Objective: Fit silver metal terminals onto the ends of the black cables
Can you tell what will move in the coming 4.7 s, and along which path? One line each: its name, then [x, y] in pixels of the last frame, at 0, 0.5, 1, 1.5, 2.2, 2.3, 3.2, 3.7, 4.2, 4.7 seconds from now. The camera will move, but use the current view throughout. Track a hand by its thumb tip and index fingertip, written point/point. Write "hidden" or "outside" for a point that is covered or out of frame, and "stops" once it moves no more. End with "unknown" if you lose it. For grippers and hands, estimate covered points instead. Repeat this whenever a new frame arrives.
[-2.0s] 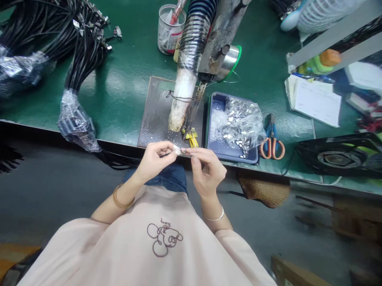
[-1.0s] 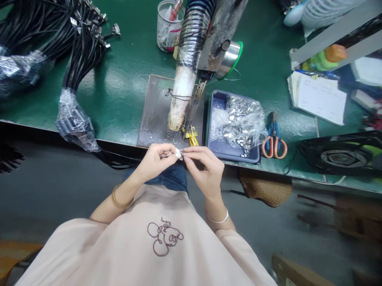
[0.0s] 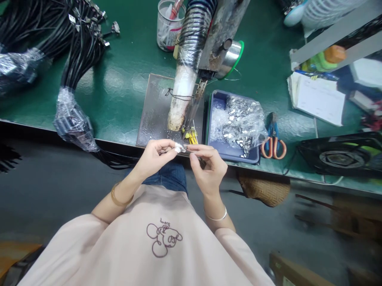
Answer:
black cable with white connector end: [176, 148] [177, 144] [177, 139] [177, 139] [177, 140] [178, 141] [178, 142] [177, 150] [175, 150] [176, 144]
thin strip of silver metal terminals: [187, 150] [186, 147] [186, 143] [186, 143] [185, 144] [186, 143] [186, 145] [185, 150] [186, 150] [184, 146]
left hand: [184, 152]/[182, 154] [183, 147]/[181, 150] [182, 143]/[182, 146] [185, 142]/[182, 144] [179, 145]/[182, 146] [179, 146]/[183, 147] [180, 145]/[182, 147] [181, 153]/[180, 156] [183, 153]/[180, 156] [181, 147]/[180, 149]
right hand: [191, 153]/[190, 156] [187, 151]/[184, 157] [188, 147]/[185, 152] [187, 148]/[185, 153] [186, 146]/[185, 152] [186, 147]/[185, 153] [185, 147]/[185, 154] [187, 149]/[184, 150] [191, 151]/[190, 154] [185, 150]/[181, 153]

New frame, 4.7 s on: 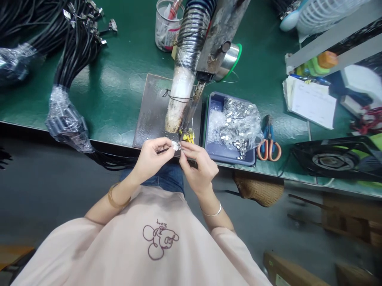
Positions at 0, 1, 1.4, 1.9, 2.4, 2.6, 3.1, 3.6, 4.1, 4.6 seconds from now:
black cable with white connector end: [174, 146] [175, 147] [171, 153] [173, 158] [175, 159] [175, 157] [173, 156] [175, 157] [173, 152] [174, 144]
thin strip of silver metal terminals: [181, 149] [182, 146] [182, 152] [202, 139] [221, 132] [223, 137] [184, 151] [183, 152] [197, 148] [183, 145]
left hand: [178, 149]/[177, 151] [175, 147]/[179, 150] [177, 154]/[175, 159] [173, 159]/[180, 159] [181, 159]/[176, 168] [179, 159]/[177, 163] [174, 156]/[171, 161] [174, 157]/[173, 163] [177, 155]/[178, 156] [179, 147]/[176, 150]
right hand: [182, 152]/[179, 155] [183, 150]/[180, 154] [189, 151]/[187, 154] [200, 157]/[195, 162] [219, 146]/[220, 148] [220, 146]/[223, 149] [187, 153]/[183, 158] [183, 152]/[182, 161] [201, 155]/[199, 147] [184, 149]/[182, 155]

